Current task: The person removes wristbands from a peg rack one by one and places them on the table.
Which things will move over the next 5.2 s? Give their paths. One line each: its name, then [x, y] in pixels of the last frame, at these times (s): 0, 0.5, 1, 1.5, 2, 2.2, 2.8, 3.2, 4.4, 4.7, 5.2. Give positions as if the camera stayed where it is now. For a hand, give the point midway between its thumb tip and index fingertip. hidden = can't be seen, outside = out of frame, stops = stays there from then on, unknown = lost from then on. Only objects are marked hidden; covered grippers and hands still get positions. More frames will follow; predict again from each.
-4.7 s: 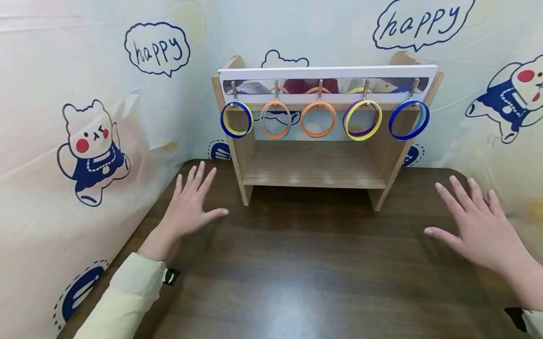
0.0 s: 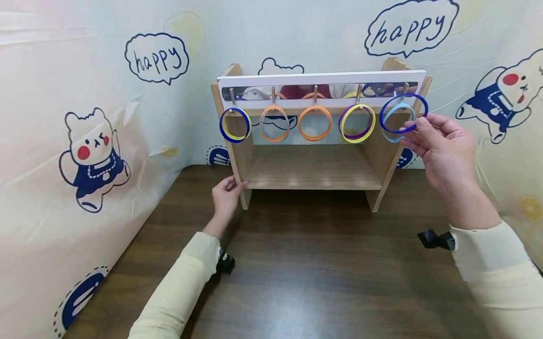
dark blue wristband: [404, 113] [387, 129] [348, 165] [319, 190] [293, 208] [282, 214] [267, 227] stops
right hand: [411, 116] [392, 132] [356, 165] [323, 184] [295, 204] [285, 210] [269, 222] [267, 222] [267, 225] [269, 223] [282, 209]

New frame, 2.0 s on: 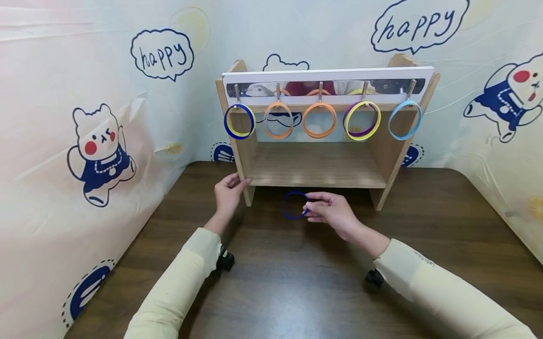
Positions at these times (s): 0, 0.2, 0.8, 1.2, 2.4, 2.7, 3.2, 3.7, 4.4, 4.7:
dark blue wristband: [296, 205] [286, 212] [271, 224] stops
right hand: [299, 201] [289, 208] [272, 219] [270, 219] [270, 222] [272, 220] [285, 207] [309, 186] [352, 164] [372, 155]

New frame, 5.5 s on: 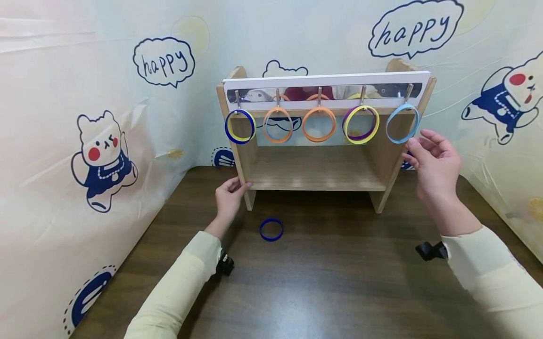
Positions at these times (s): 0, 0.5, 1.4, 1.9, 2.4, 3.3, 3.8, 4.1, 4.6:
light blue wristband: [403, 124] [403, 124] [403, 124] [406, 121] [413, 113] [415, 125] [378, 157] [356, 175] [324, 203]
right hand: [406, 135] [401, 130] [405, 128] [414, 121] [425, 113] [429, 120] [388, 151] [365, 168] [329, 195]

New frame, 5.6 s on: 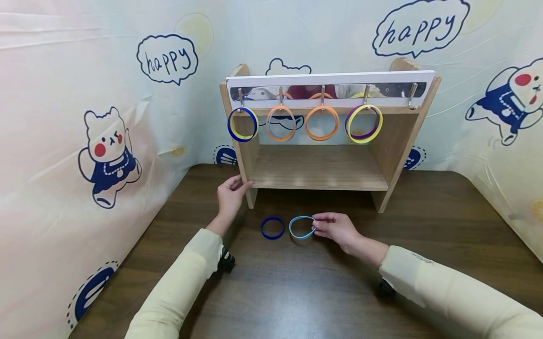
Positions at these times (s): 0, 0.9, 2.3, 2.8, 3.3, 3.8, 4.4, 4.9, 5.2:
right hand: [307, 222] [302, 225] [306, 223] [316, 206] [332, 182] [358, 155] [370, 135] [367, 130] [366, 128]

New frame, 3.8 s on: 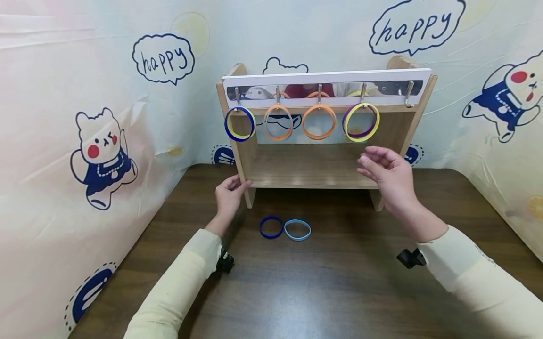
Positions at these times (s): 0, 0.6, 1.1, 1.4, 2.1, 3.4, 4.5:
yellow wristband: [361, 122] [361, 122] [361, 123] [362, 123] [363, 123] [368, 119] [349, 158]
right hand: [355, 153] [367, 134] [365, 128] [364, 127] [366, 128] [377, 115] [358, 152]

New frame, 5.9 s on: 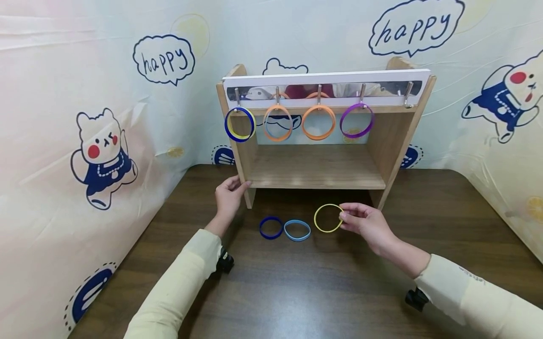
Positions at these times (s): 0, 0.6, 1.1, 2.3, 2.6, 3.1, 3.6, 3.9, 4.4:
yellow wristband: [329, 218] [330, 227] [329, 231] stops
right hand: [332, 212] [334, 223] [333, 226] [332, 230] [332, 230] [334, 219] [340, 191] [348, 166] [357, 134]

